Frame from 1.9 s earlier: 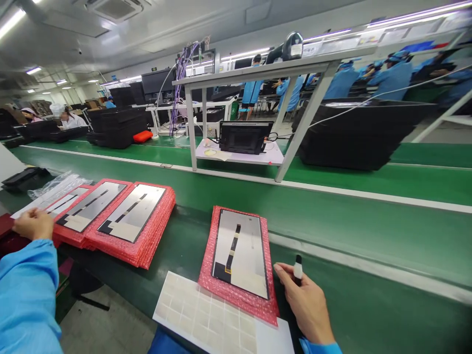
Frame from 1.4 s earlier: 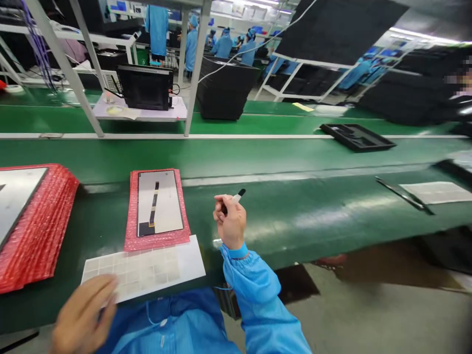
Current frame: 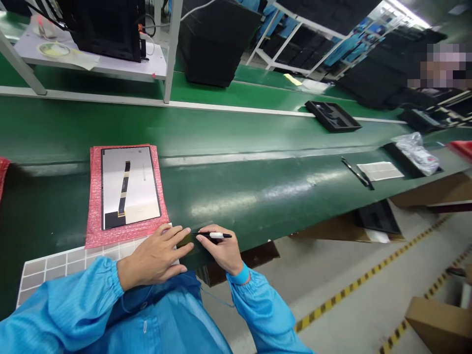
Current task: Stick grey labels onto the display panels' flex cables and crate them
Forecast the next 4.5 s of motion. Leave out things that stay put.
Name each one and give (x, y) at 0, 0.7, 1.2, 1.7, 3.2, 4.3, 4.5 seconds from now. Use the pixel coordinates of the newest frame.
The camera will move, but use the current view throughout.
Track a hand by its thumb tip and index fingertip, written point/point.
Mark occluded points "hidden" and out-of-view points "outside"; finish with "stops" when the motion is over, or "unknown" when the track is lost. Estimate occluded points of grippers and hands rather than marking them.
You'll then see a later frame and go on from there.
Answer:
black tweezers with white band: (215, 235) (215, 235) (215, 235) (217, 233) (229, 229) (149, 200) (151, 199)
small yellow tape piece: hidden hidden hidden hidden (200, 231) (121, 212) (122, 211)
left hand: (185, 268)/(193, 246) (185, 267)/(193, 246) (185, 266)/(193, 246) (185, 265)/(192, 245) (185, 265)/(193, 245) (106, 228)/(111, 221) (106, 227)/(111, 221)
right hand: (199, 235)/(199, 233) (198, 235)/(198, 234) (198, 234)/(199, 234) (199, 234)/(199, 234) (208, 228)/(213, 227) (131, 203)/(140, 204) (132, 203)/(141, 203)

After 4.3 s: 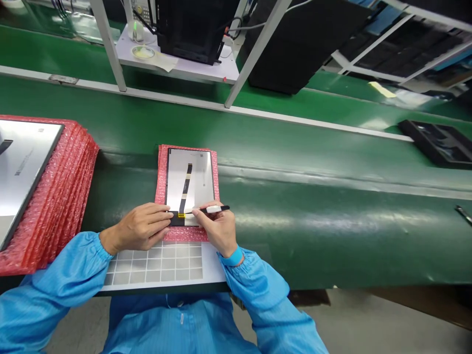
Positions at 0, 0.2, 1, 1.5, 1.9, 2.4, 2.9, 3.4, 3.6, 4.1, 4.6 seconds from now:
black tweezers with white band: (211, 209) (212, 209) (211, 210) (211, 210) (211, 210) (216, 208) (216, 208) (216, 207) (216, 208) (253, 235) (275, 249)
sheet of grey labels: (161, 265) (161, 265) (161, 265) (161, 265) (161, 265) (161, 265) (161, 265) (161, 265) (161, 265) (167, 266) (175, 271)
left hand: (167, 227)/(173, 222) (167, 226)/(173, 222) (167, 226)/(173, 223) (167, 226)/(173, 223) (169, 233)/(179, 222) (171, 251)/(186, 224) (171, 254)/(187, 227) (167, 243)/(182, 220) (170, 245)/(185, 220) (174, 268)/(188, 257) (197, 320)/(211, 286)
right hand: (193, 209)/(200, 211) (194, 209)/(200, 210) (194, 209)/(198, 211) (194, 209)/(199, 211) (194, 208)/(199, 212) (199, 205)/(204, 208) (199, 205)/(205, 208) (199, 205)/(204, 208) (198, 205)/(203, 208) (232, 230)/(235, 231) (255, 239)/(257, 241)

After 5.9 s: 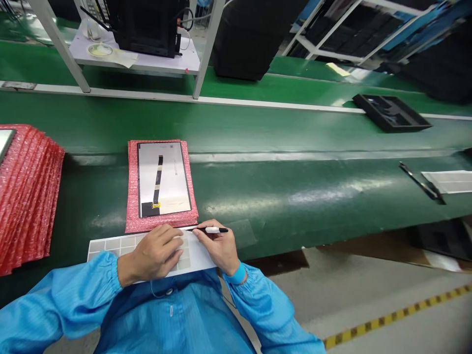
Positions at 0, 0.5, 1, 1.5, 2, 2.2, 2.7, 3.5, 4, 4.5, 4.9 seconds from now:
black tweezers with white band: (210, 230) (214, 234) (212, 236) (231, 221) (190, 197) (188, 201) stops
small grey label: (183, 236) (183, 236) (183, 235) (191, 218) (157, 204) stops
left hand: (180, 250)/(185, 245) (178, 246)/(191, 226) (179, 246)/(190, 226) (179, 252)/(183, 247) (147, 216)/(151, 214) (147, 215)/(149, 214) (146, 216)/(149, 214) (147, 215)/(149, 213) (146, 216)/(150, 214) (149, 221)/(155, 212) (149, 219)/(154, 212)
right hand: (195, 230)/(196, 229) (197, 233)/(199, 233) (195, 235)/(196, 235) (209, 217)/(214, 217) (174, 198)/(181, 197) (171, 201)/(178, 201) stops

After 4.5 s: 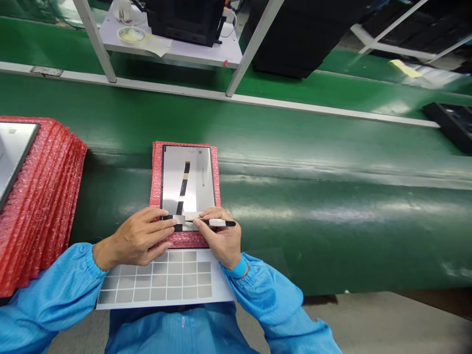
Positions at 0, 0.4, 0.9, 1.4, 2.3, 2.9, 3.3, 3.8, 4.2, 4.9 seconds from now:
black tweezers with white band: (215, 222) (214, 222) (213, 222) (213, 222) (219, 219) (220, 219) (219, 218) (219, 217) (232, 214) (224, 204)
left hand: (168, 239)/(177, 230) (169, 236)/(176, 229) (169, 235)/(176, 229) (172, 247)/(183, 228) (170, 262)/(187, 224) (163, 259)/(184, 230) (160, 248)/(179, 225) (167, 261)/(189, 229) (157, 220)/(165, 202) (152, 195)/(144, 204)
right hand: (196, 219)/(204, 221) (197, 219)/(204, 222) (196, 219)/(203, 221) (196, 219)/(202, 220) (201, 215)/(205, 217) (202, 214)/(205, 217) (202, 214)/(205, 217) (202, 214)/(205, 217) (219, 208)/(215, 213) (212, 209)/(217, 218)

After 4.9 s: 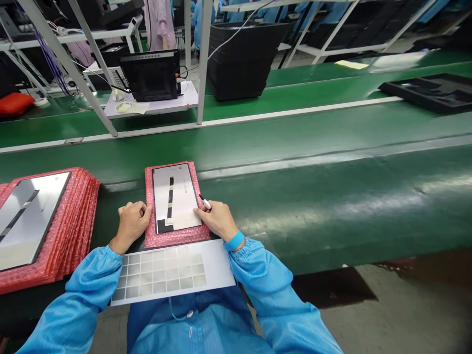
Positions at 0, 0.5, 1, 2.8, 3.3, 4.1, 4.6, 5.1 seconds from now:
black tweezers with white band: (206, 204) (205, 204) (205, 204) (212, 198) (212, 198) (272, 223) (281, 257) (276, 258)
sheet of grey labels: (172, 271) (172, 271) (172, 271) (172, 271) (172, 271) (168, 270) (164, 264) (162, 266)
display panel on pink bubble wrap: (176, 198) (176, 198) (176, 198) (12, 219) (23, 214) (45, 204) hidden hidden
small grey label: (169, 222) (169, 222) (169, 222) outside hidden hidden hidden hidden
left hand: (150, 207)/(145, 216) (150, 208)/(146, 217) (151, 207)/(146, 217) outside unknown
right hand: (197, 209)/(203, 216) (196, 213)/(203, 218) (197, 214)/(204, 218) (199, 201)/(207, 211) (200, 202)/(207, 211) (263, 214)/(248, 222) (258, 255)/(256, 253) (255, 257)/(253, 254)

